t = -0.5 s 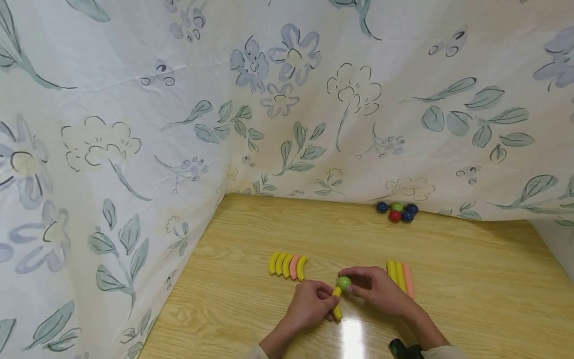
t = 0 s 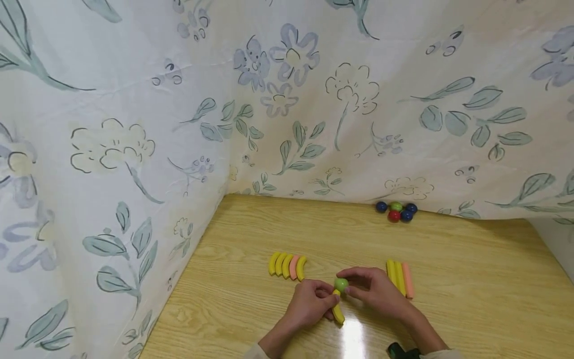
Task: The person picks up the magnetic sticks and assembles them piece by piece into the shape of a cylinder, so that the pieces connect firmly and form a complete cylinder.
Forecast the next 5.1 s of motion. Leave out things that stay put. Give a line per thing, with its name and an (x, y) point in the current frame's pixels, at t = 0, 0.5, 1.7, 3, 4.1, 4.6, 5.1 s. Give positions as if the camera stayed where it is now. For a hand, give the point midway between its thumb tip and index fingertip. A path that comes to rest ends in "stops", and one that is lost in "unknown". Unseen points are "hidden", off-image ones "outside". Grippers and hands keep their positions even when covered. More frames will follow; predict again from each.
green magnetic ball: (341, 284) (335, 277) (338, 292) (342, 311) stops
curved yellow magnetic stick: (337, 309) (340, 302) (358, 296) (363, 303) stops
left hand: (341, 299) (340, 291) (343, 294) (337, 296) (250, 256) (269, 256) (273, 262)
right hand: (343, 285) (352, 287) (369, 291) (369, 299) stops

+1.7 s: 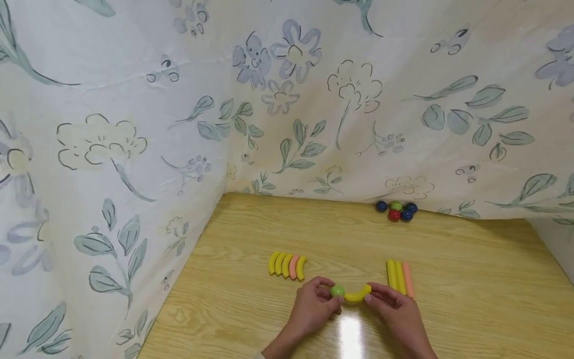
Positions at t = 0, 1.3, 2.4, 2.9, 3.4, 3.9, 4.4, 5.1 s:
green magnetic ball: (337, 292) (341, 311) stops
curved yellow magnetic stick: (272, 262) (272, 262) (272, 262) (272, 262) (273, 263) (260, 258) (296, 277) (328, 297)
left hand: (343, 295) (336, 297) (249, 256) (269, 256) (272, 262) (260, 256) (297, 271) (328, 291)

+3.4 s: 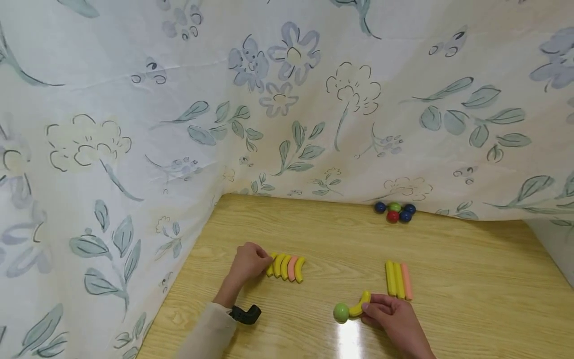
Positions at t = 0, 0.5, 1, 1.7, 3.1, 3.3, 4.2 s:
curved yellow magnetic stick: (271, 264) (258, 259) (294, 279) (326, 298) stops
left hand: (270, 263) (258, 258) (295, 272) (326, 293) stops
right hand: (368, 303) (369, 303) (369, 303) (371, 303) (366, 312) (367, 312) (430, 285)

